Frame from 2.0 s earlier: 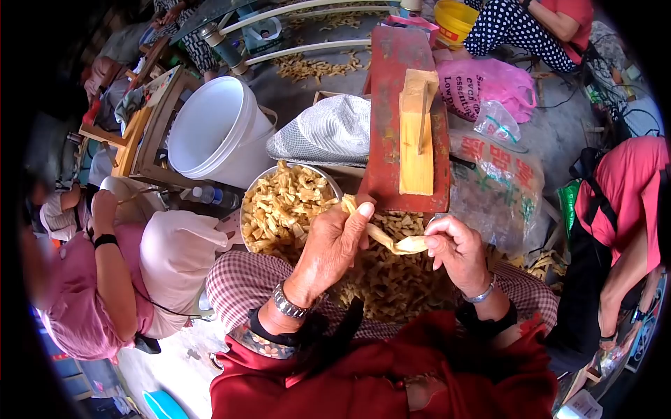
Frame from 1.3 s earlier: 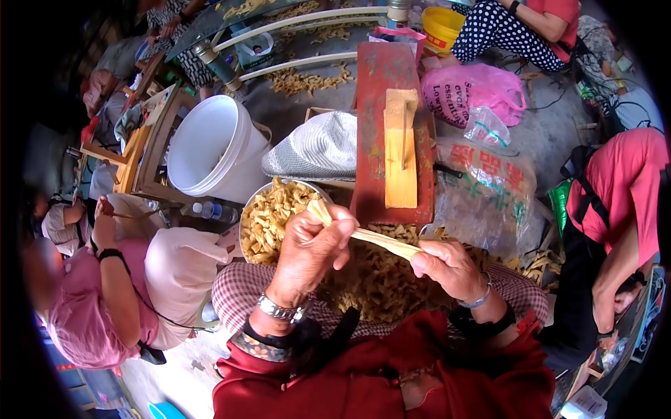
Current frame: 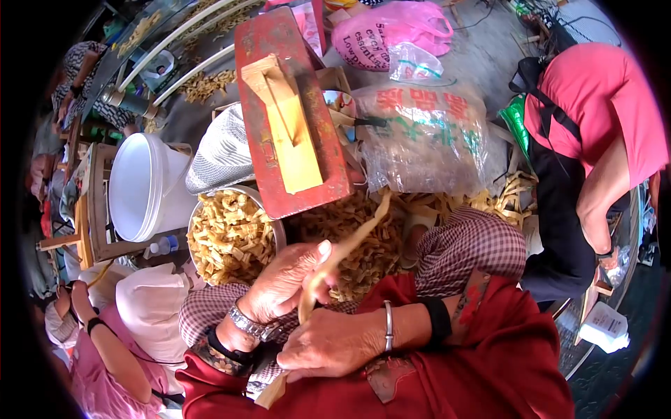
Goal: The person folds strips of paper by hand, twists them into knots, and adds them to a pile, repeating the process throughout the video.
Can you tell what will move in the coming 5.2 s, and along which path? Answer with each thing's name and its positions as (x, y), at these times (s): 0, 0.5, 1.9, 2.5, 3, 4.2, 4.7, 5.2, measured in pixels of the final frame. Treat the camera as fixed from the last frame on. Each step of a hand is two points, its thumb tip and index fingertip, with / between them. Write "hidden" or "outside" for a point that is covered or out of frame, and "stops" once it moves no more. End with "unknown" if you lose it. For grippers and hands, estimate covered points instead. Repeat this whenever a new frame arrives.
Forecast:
tan paper strip: (338, 255) (292, 225) (315, 262) (300, 232) (293, 238) (331, 234) (310, 242) (315, 263)
left hand: (321, 240)/(344, 252) (296, 250)/(288, 244) (275, 242)/(300, 219) (221, 227)/(262, 219) (257, 229)/(261, 228) (308, 252)/(321, 261) (319, 255)/(329, 255) (298, 253)/(298, 246)
right hand: (295, 379)/(302, 364) (308, 236)/(297, 239) (315, 247)/(324, 210) (331, 233)/(338, 233) (327, 245)/(336, 246) (290, 319)/(301, 306) (313, 249)/(319, 240) (313, 244)/(318, 255)

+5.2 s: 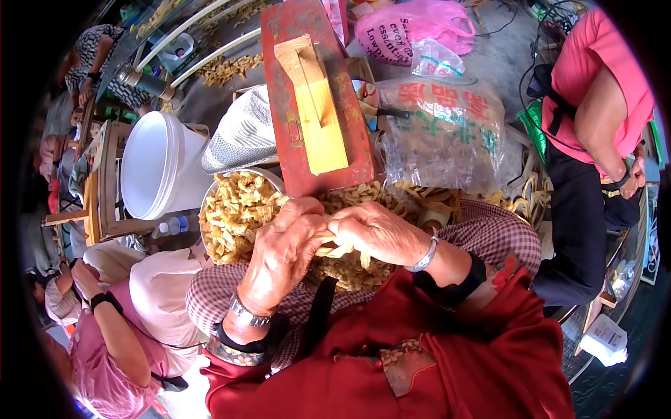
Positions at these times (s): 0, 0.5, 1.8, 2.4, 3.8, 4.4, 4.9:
tan paper strip: (335, 245) (325, 225) (306, 237) (304, 217) (288, 309) (327, 303) (319, 305)
left hand: (319, 234)/(321, 226) (318, 224)/(316, 214) (267, 207)/(321, 217) (278, 199)/(295, 202) (338, 237)/(345, 251) (313, 276)/(321, 292) (318, 318)/(312, 316)
right hand: (335, 226)/(339, 238) (337, 232)/(337, 215) (337, 240)/(347, 224) (348, 224)/(355, 216) (309, 297)/(313, 293) (332, 275)/(323, 263) (326, 304)/(325, 300)

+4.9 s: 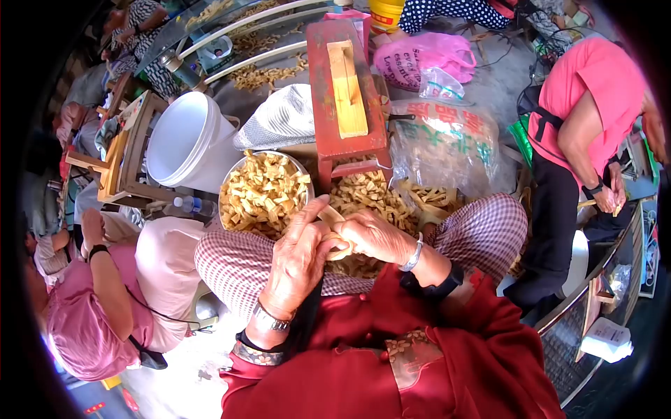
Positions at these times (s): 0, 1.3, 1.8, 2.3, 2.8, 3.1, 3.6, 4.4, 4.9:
tan paper strip: (335, 233) (346, 261) (351, 250) (341, 235) (336, 233) (331, 245) (348, 247) (350, 226) (354, 211)
left hand: (335, 239)/(330, 233) (345, 245)/(351, 222) (305, 231)/(341, 234) (315, 220)/(329, 224) (303, 233)/(307, 231) (269, 252)/(306, 234) (341, 254)/(365, 240) (342, 202)/(346, 199) (352, 213)/(357, 212)
right hand: (340, 240)/(340, 236) (349, 234)/(346, 228) (377, 242)/(383, 241) (378, 238)/(386, 234) (386, 232)/(395, 228) (392, 221)/(393, 213) (365, 226)/(344, 207) (354, 226)/(363, 219) (362, 218)/(361, 206)

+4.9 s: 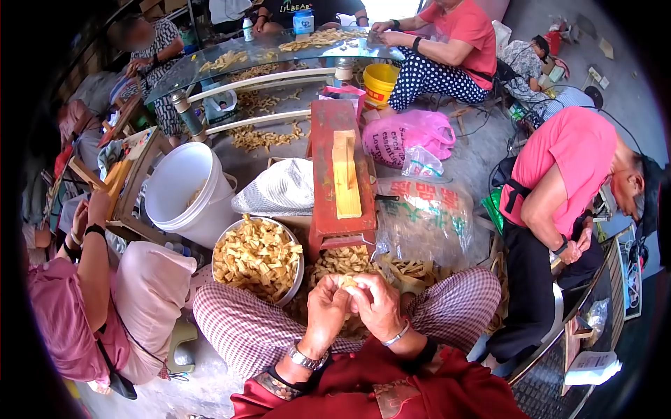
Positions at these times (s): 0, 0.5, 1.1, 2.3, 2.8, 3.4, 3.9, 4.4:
tan paper strip: (348, 283) (344, 285) (360, 287) (362, 295) (364, 283) (380, 283) (374, 281) (366, 264)
left hand: (346, 285)/(349, 284) (337, 293)/(340, 284) (359, 304)/(355, 285) (357, 308)/(363, 289) (352, 297)/(352, 294) (359, 303)/(353, 306) (352, 289)/(349, 296) (348, 270)/(344, 270)
right hand: (355, 289)/(355, 280) (351, 291)/(350, 286) (358, 287)/(363, 284) (374, 275)/(372, 282) (394, 267)/(374, 276) (361, 293)/(361, 295) (400, 254)/(370, 276) (374, 255)/(374, 256)

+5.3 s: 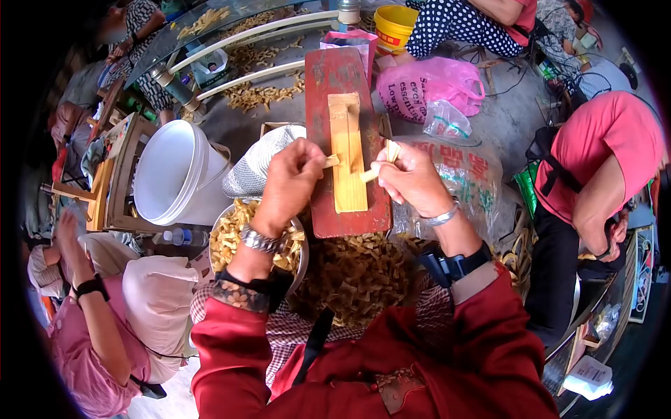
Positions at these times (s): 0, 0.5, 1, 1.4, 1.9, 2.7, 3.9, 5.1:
tan paper strip: (369, 175) (333, 266) (342, 266) (344, 263) (344, 265) hidden hidden hidden
tan paper strip: hidden hidden hidden hidden hidden (398, 299) (317, 358) (334, 342)
left hand: (321, 156)/(322, 160) (318, 249)/(329, 263) (336, 264)/(338, 263) (338, 263)/(340, 258) (339, 265)/(339, 258) (368, 298)/(372, 307) (303, 359)/(307, 356) (352, 358)/(324, 309)
right hand: (372, 166)/(375, 167) (400, 242)/(409, 256) (427, 263)/(423, 260) (422, 257)/(416, 250) (407, 270)/(409, 266) (320, 365)/(333, 359) (302, 338)/(294, 321) (339, 317)/(337, 315)

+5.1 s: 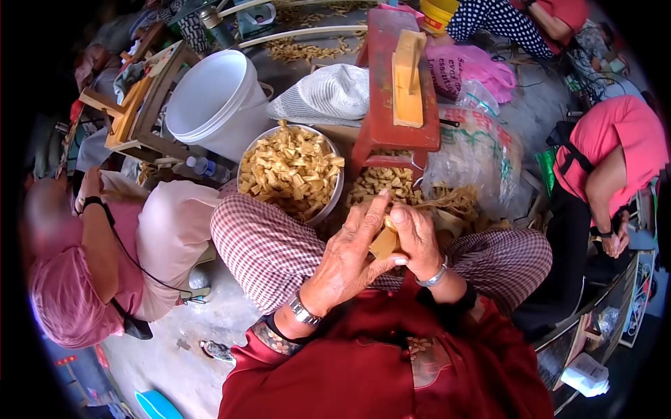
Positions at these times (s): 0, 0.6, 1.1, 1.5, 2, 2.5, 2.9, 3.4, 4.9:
tan paper strip: (385, 241) (380, 250) (392, 227) (386, 229) (399, 157) (418, 80) (432, 98) (449, 198) (465, 197)
left hand: (403, 261)/(387, 190) (365, 219)/(396, 228) (338, 195)/(376, 220) (385, 220)/(387, 213) (368, 140)/(366, 141) (399, 63)/(396, 74) (380, 71)/(377, 78) (413, 201)/(413, 214) (405, 214)/(393, 212)
right hand: (395, 210)/(387, 218) (402, 218)/(390, 210) (428, 224)/(423, 226) (396, 235)/(393, 237) (431, 166)/(436, 178) (438, 84)/(445, 96) (444, 100)/(447, 108) (393, 244)/(388, 233) (412, 229)/(416, 223)

